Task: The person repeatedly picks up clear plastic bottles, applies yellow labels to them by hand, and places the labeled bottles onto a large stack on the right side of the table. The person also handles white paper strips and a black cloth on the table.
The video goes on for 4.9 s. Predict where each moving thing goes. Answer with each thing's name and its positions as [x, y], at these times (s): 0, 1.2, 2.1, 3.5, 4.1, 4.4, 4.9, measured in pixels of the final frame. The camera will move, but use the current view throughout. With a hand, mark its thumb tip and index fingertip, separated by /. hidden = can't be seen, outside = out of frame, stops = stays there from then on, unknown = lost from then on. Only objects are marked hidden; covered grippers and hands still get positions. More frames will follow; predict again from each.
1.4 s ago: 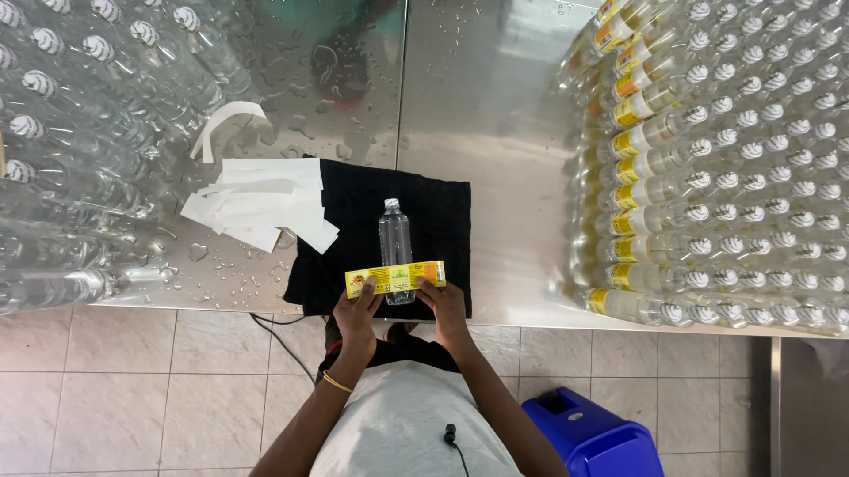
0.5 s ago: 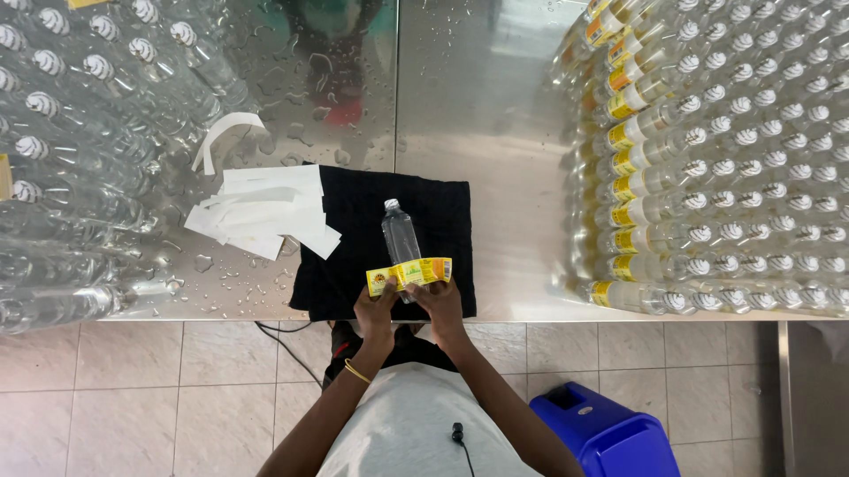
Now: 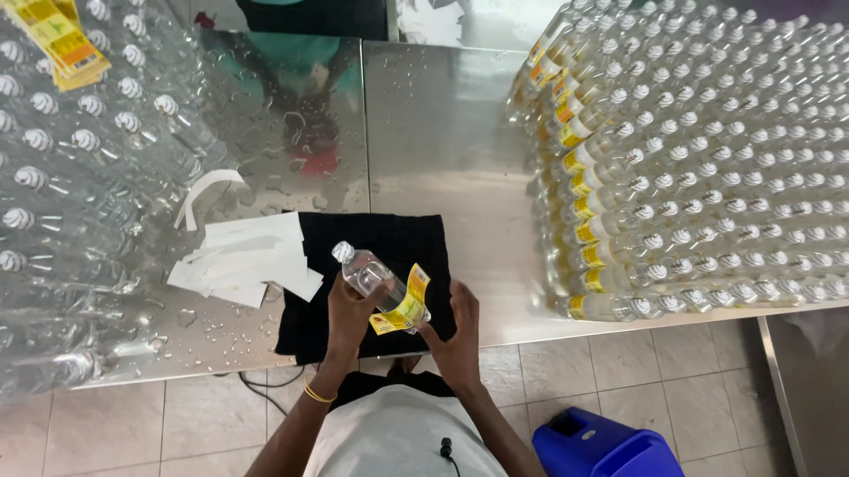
clear plastic bottle: [381, 286] [550, 279] hidden hidden hidden hidden hidden
yellow bottle label: [405, 307] [527, 287] hidden hidden hidden hidden hidden
yellow bottle label: hidden hidden hidden outside [343, 247] [374, 260] [317, 252]
white label backing strip: hidden hidden hidden outside [345, 246] [374, 260] [318, 252]
left hand: [392, 285]/[368, 266] [527, 305]/[527, 265] [30, 332]/outside outside [316, 254]/[325, 238] [354, 256]/[358, 247] [281, 239]/[280, 233]
right hand: [417, 323]/[454, 282] [556, 293]/[574, 245] [334, 206]/[344, 165] [367, 282]/[383, 259] [335, 259]/[342, 226] [369, 255]/[364, 237] [380, 285]/[380, 266]

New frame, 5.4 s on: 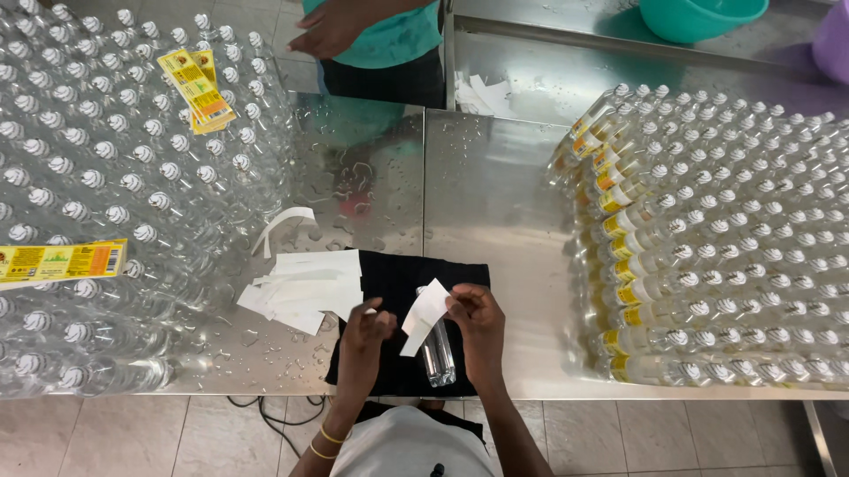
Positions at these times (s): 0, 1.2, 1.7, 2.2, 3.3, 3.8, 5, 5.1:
clear plastic bottle: [435, 341] [435, 341] [435, 341] [435, 341] [435, 341] [436, 323] [491, 328] [486, 338]
yellow bottle label: [424, 314] [440, 298] [434, 333] [440, 356] [438, 359] [455, 349] [461, 339] [466, 347]
white label backing strip: [423, 317] [299, 293] [305, 284] stops
left hand: [382, 317]/[379, 298] [310, 295]/[271, 317] [420, 336]/[421, 344] [425, 358]/[421, 361] [424, 357]/[416, 364] [413, 353]/[408, 339] [463, 360]/[451, 319] [471, 361]/[469, 327]
right hand: [449, 298]/[456, 290] [475, 314]/[463, 305] [504, 330]/[490, 320] [464, 350]/[461, 352] [454, 357]/[457, 353] [455, 368]/[470, 337] [458, 348]/[471, 310] [462, 364]/[481, 311]

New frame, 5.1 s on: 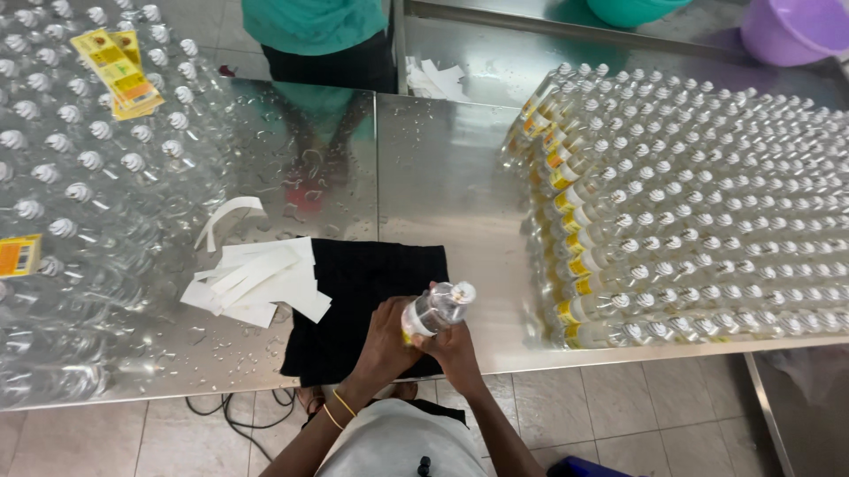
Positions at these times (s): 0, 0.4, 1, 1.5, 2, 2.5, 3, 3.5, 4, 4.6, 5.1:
clear plastic bottle: [436, 311] [493, 289] [602, 296] hidden hidden hidden hidden hidden hidden hidden hidden
yellow bottle label: [418, 322] [471, 302] [584, 303] hidden hidden hidden hidden hidden hidden hidden hidden
clear plastic bottle: hidden hidden hidden hidden [110, 298] [292, 292] [393, 317] stops
yellow bottle label: hidden hidden hidden hidden outside outside [311, 257] [378, 278] [388, 296] [367, 307] [374, 304]
white label backing strip: hidden hidden hidden hidden hidden outside [323, 260] [380, 281] [387, 300] [373, 308] [374, 313]
left hand: [425, 337]/[420, 303] [475, 317]/[473, 278] [339, 334]/[328, 307] [36, 293]/outside [6, 271]/[5, 260] outside [266, 260]/[270, 249] [371, 277]/[377, 270] [367, 295]/[369, 282] [363, 291]/[354, 266] [340, 306]/[348, 296]
right hand: [412, 338]/[430, 285] [500, 300]/[503, 267] [600, 282]/[606, 262] [172, 266]/[162, 233] [79, 304]/[94, 259] [280, 270]/[303, 241] [378, 292]/[399, 264] [376, 284]/[376, 261] [395, 278]/[391, 278] [398, 293]/[403, 276] [391, 295]/[394, 288]

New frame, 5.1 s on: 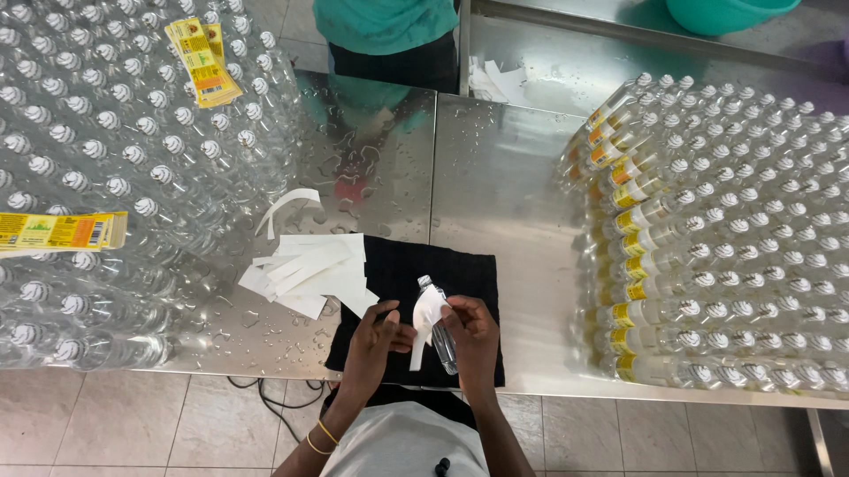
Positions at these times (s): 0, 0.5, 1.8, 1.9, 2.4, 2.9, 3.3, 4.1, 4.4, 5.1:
clear plastic bottle: [440, 327] [440, 327] [440, 327] [440, 327] [440, 327] [440, 327] [440, 327] [445, 317] [441, 318] [507, 304]
yellow bottle label: [427, 315] [440, 334] [423, 322] [436, 327] [456, 340] [447, 345] [447, 347] [464, 343] [458, 348] [477, 313]
white label backing strip: [423, 322] [428, 318] [308, 274] stops
left hand: [396, 316]/[401, 304] [425, 316]/[433, 310] [414, 320]/[417, 315] [424, 322]/[424, 320] [445, 345]/[443, 348] [435, 349]/[430, 355] [437, 350]/[433, 359] [435, 336]/[423, 325] [454, 318]/[433, 299] [473, 360]/[467, 302]
right hand: [445, 309]/[448, 301] [437, 321]/[444, 310] [494, 320]/[486, 307] [505, 327]/[497, 311] [475, 332]/[472, 330] [463, 341]/[462, 343] [464, 343]/[462, 345] [468, 355]/[483, 320] [476, 349]/[494, 315] [466, 324]/[475, 297]

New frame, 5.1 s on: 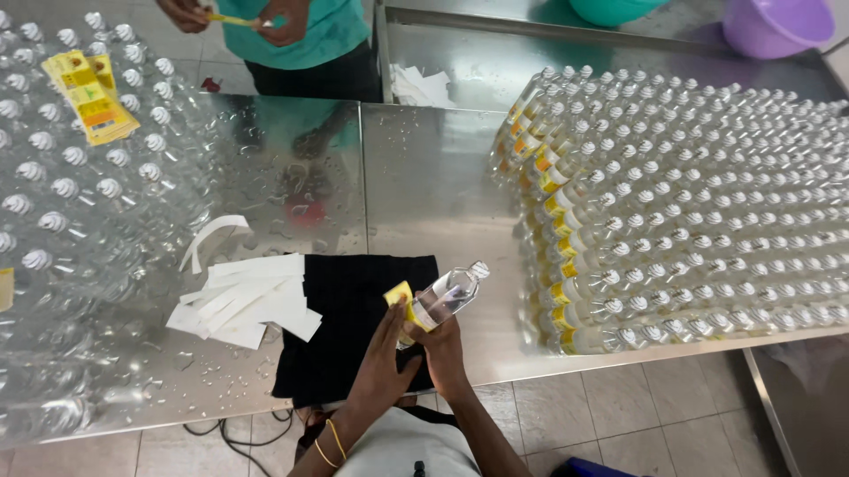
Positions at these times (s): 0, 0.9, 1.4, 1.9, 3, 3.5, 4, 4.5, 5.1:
clear plastic bottle: [444, 298] [571, 271] hidden hidden hidden hidden hidden hidden hidden
yellow bottle label: [415, 311] [556, 273] hidden hidden hidden hidden hidden hidden hidden
clear plastic bottle: hidden hidden hidden [96, 284] [386, 329] stops
yellow bottle label: hidden hidden hidden outside [356, 296] [407, 291] [400, 307] [358, 307] [369, 317]
white label backing strip: hidden hidden hidden hidden [358, 297] [405, 291] [395, 304] [357, 308] [370, 320]
left hand: [419, 358]/[404, 302] [399, 330]/[379, 291] [93, 357]/[61, 337] [18, 309]/[9, 297] [317, 286]/[318, 278] [384, 292]/[381, 281] [384, 304]/[385, 293] [341, 287]/[343, 270] [351, 319]/[352, 296]
right hand: [403, 324]/[412, 296] [558, 260]/[569, 239] [404, 255]/[406, 235] [60, 294]/[70, 244] [385, 288]/[402, 272] [399, 303]/[408, 273] [401, 293]/[397, 290] [413, 298]/[404, 289] [384, 308]/[393, 297]

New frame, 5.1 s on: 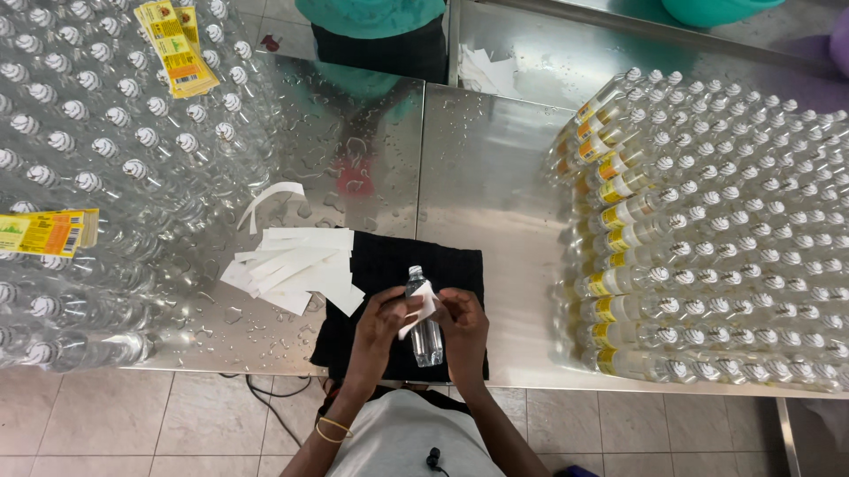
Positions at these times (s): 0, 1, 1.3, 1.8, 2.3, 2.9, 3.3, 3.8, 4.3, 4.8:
yellow bottle label: [419, 309] [431, 362] [423, 370] [409, 366] [379, 278] [394, 305] [432, 317] [438, 333] [426, 337] [426, 339]
white label backing strip: [418, 311] [415, 346] [410, 347] [397, 345] [333, 288] [292, 261] stops
left hand: [404, 309]/[405, 286] [412, 321]/[428, 319] [401, 320]/[414, 332] [392, 318]/[397, 345] [310, 276]/[329, 269] [374, 305]/[403, 298] [415, 313]/[423, 314] [428, 339]/[419, 335] [415, 342]/[399, 342] [417, 343]/[410, 346]
right hand: [434, 302]/[443, 291] [419, 328]/[424, 312] [414, 330]/[421, 317] [404, 330]/[409, 312] [451, 308]/[459, 289] [436, 350]/[422, 355] [483, 350]/[474, 357] [448, 362]/[444, 338] [443, 336]/[447, 337] [442, 339]/[445, 338]

